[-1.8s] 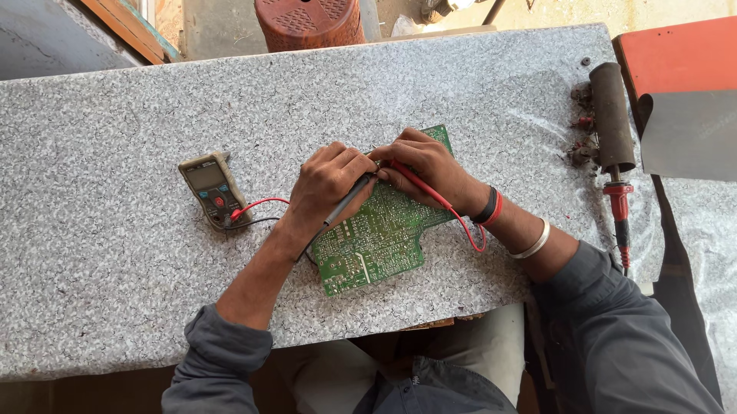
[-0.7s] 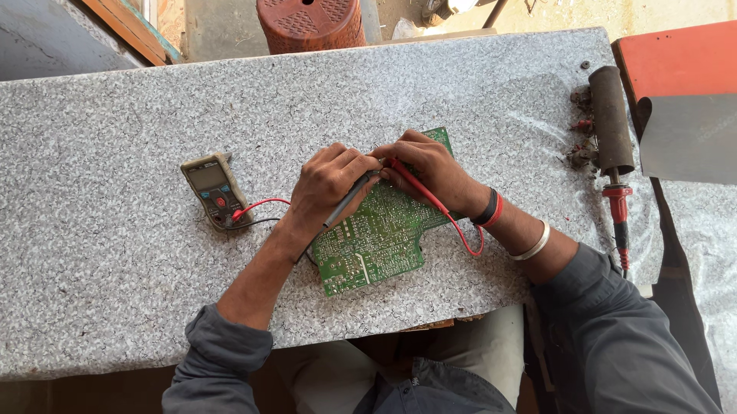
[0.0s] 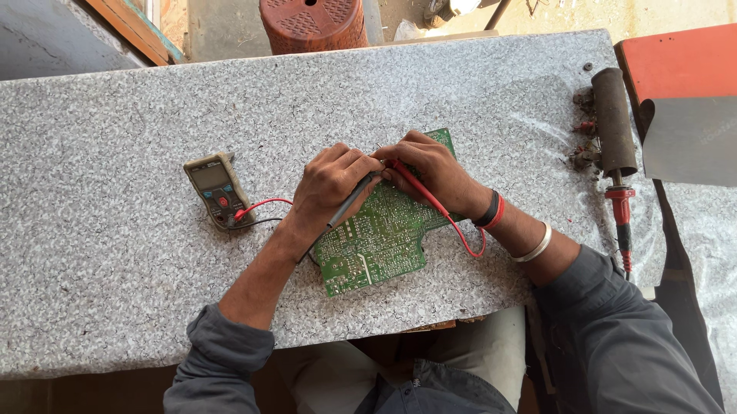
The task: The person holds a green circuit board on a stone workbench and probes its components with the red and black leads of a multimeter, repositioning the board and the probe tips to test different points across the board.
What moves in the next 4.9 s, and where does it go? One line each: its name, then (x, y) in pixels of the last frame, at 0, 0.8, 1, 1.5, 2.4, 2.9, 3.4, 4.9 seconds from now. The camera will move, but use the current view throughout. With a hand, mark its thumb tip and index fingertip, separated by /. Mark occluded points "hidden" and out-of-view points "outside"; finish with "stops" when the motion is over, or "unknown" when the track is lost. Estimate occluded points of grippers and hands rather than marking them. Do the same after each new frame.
red multimeter probe: (419, 186) (410, 188) (408, 188) (403, 189) (375, 182) (354, 180) (331, 182) (365, 178)
black multimeter probe: (351, 200) (345, 201) (342, 201) (335, 202) (302, 190) (278, 195) (263, 194) (295, 198)
left hand: (380, 181)/(377, 169) (373, 184)/(370, 171) (371, 184)/(367, 171) (363, 182)/(360, 171) (336, 173)/(334, 165) (318, 173)/(318, 159) (304, 178)/(306, 159) (321, 176)/(335, 152)
right hand: (382, 177)/(374, 158) (377, 178)/(367, 160) (376, 178)/(365, 160) (368, 181)/(360, 160) (342, 174)/(333, 155) (322, 173)/(314, 153) (301, 175)/(298, 156) (333, 174)/(334, 149)

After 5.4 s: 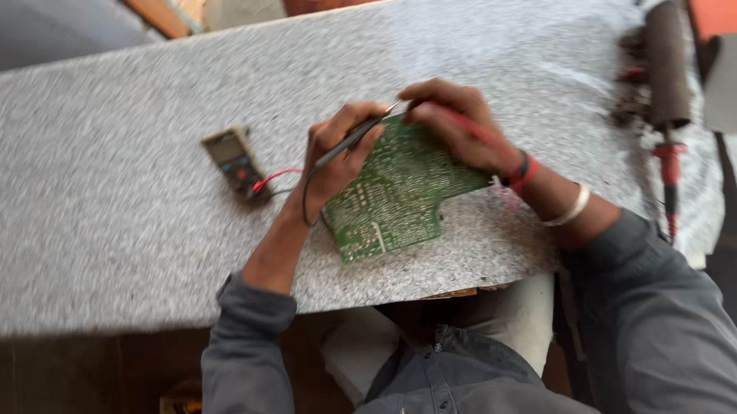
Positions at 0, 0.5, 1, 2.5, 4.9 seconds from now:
green circuit board: (401, 184) (401, 184) (401, 184) (401, 184) (412, 123)
red multimeter probe: (463, 122) (475, 122) (482, 127) (465, 131) hidden
black multimeter probe: (349, 140) (342, 148) (363, 161) (347, 161) (317, 144)
left hand: (380, 125)/(379, 108) (377, 136)/(377, 132) (388, 151)/(392, 141) (375, 153)/(381, 148) (345, 104)/(333, 120)
right hand: (417, 109)/(403, 97) (431, 133)/(429, 126) (437, 143)/(441, 135) (421, 144)/(420, 137) unknown

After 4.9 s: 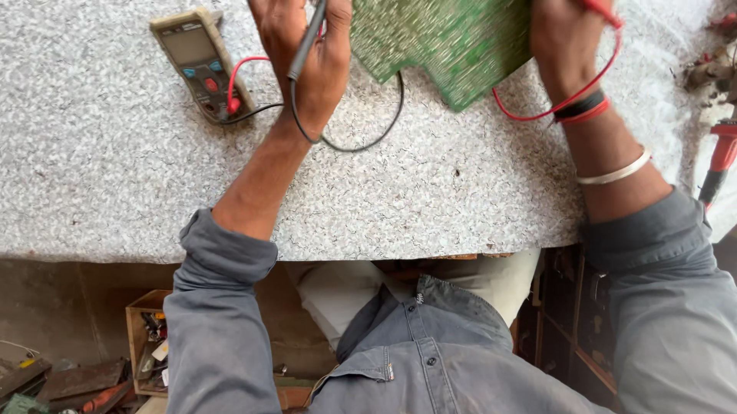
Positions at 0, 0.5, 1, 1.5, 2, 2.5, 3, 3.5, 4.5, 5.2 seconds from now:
green circuit board: (443, 29) (440, 39) (442, 43) (459, 50) stops
red multimeter probe: hidden (569, 8) (510, 54) (516, 47) (520, 52) (525, 48) (517, 56) (553, 14) (573, 4) outside
black multimeter probe: (307, 40) (323, 27) (358, 39) (365, 66) (361, 81) (363, 79) (363, 82) (342, 76) (335, 74) (315, 62)
left hand: outside/(331, 10) outside/(355, 14) (414, 19)/(407, 20) (417, 42)/(411, 45) (412, 51)/(402, 55) (415, 55)/(402, 57) (414, 55)/(400, 58) (398, 53)/(386, 57) (392, 51)/(382, 55) (371, 46)/(362, 50)

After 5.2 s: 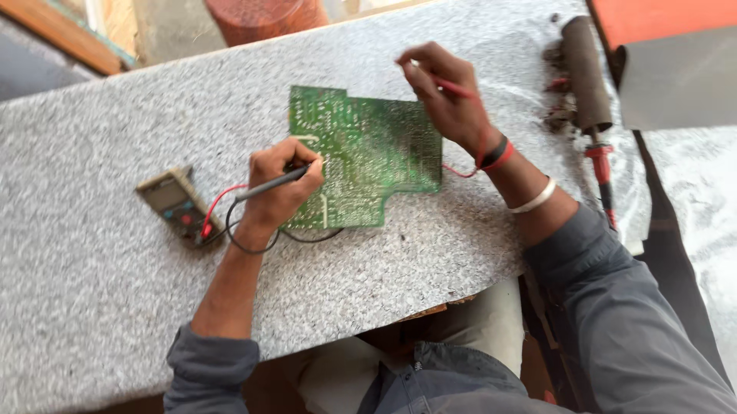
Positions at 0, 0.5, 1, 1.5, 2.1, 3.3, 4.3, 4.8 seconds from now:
red multimeter probe: (447, 85) (405, 128) (402, 115) (397, 124) (390, 120) (385, 132) (378, 128) (410, 123)
black multimeter probe: (274, 183) (252, 188) (264, 187) (279, 184) (276, 183) (273, 187) (274, 191) (289, 185)
left hand: (317, 160)/(311, 164) (284, 142)/(284, 139) (300, 154)/(282, 150) (310, 149)/(293, 152) (305, 145)/(287, 145) (299, 149)/(293, 144) (304, 150)/(296, 140) (330, 162)/(312, 155)
right hand: (406, 63)/(395, 61) (368, 111)/(364, 94) (367, 109)/(364, 94) (360, 116)/(360, 95) (356, 113)/(358, 93) (375, 131)/(355, 100) (356, 165)/(350, 98) (378, 120)/(348, 86)

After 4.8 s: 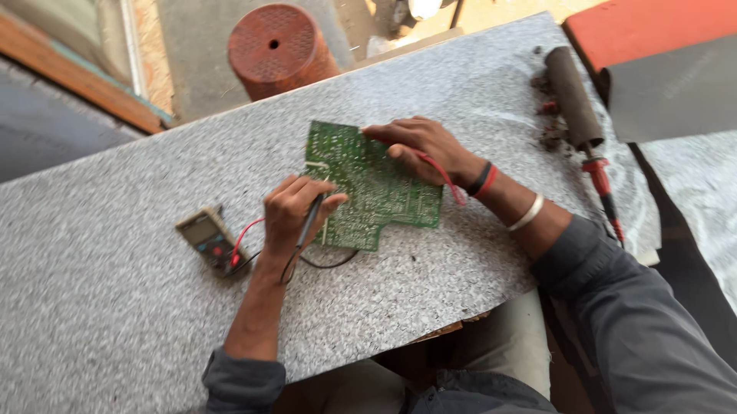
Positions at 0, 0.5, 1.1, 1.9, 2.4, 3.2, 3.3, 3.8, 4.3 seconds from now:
green circuit board: (367, 185) (372, 182) (385, 189) (377, 187) (382, 191) (393, 194) (396, 194) (404, 191) (402, 191)
red multimeter probe: (417, 154) (444, 135) (438, 138) (439, 136) (444, 137) (439, 154) (441, 156) (433, 166) (428, 164)
black multimeter probe: (310, 219) (303, 216) (293, 208) (291, 198) (301, 193) (322, 198) stops
left hand: (346, 195)/(329, 190) (327, 178)/(329, 170) (319, 175)/(297, 143) (330, 164)/(319, 134) (336, 181)/(344, 161) (357, 190)/(365, 182) stops
right hand: (386, 154)/(358, 126) (408, 112)/(370, 114) (410, 146)/(404, 141) (413, 151)/(406, 153) (414, 152)/(411, 149) (408, 166)/(403, 152) (404, 170)/(403, 157) (402, 181)/(400, 172) (398, 179)/(395, 171)

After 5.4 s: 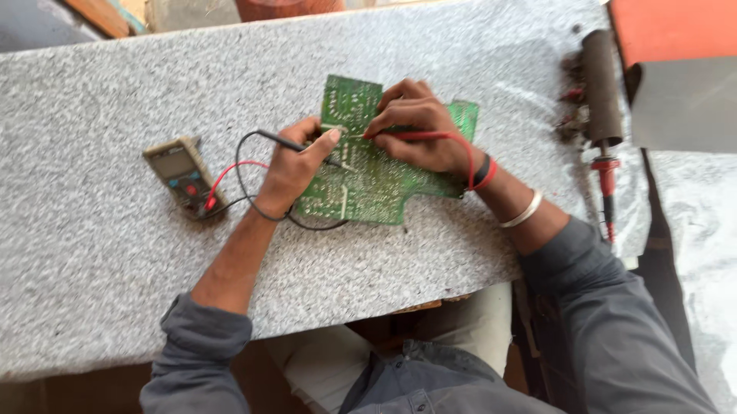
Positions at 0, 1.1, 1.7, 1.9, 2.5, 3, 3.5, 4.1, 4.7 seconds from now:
green circuit board: (383, 154) (366, 162) (373, 167) stops
red multimeter probe: (409, 136) (391, 144) (398, 150) (395, 150) (416, 143) (413, 139) (410, 143) (410, 135) (411, 137)
black multimeter probe: (299, 148) (296, 136) (286, 146) (294, 156) (311, 148) (307, 145) (310, 150) (319, 142) (319, 146)
left hand: (340, 128)/(342, 134) (346, 121)/(316, 137) (329, 136)/(308, 125) (332, 136)/(309, 130) (339, 138)/(336, 116) (336, 132)/(336, 119) (337, 137)/(336, 119) (347, 131)/(346, 111) (343, 132)/(342, 113)
right hand: (379, 143)/(369, 136) (358, 151)/(349, 143) (370, 161)/(361, 148) (368, 163)/(358, 148) (383, 153)/(367, 132) (381, 150)/(364, 124) (378, 152)/(363, 128) (382, 144)/(368, 122) (382, 145)/(368, 122)

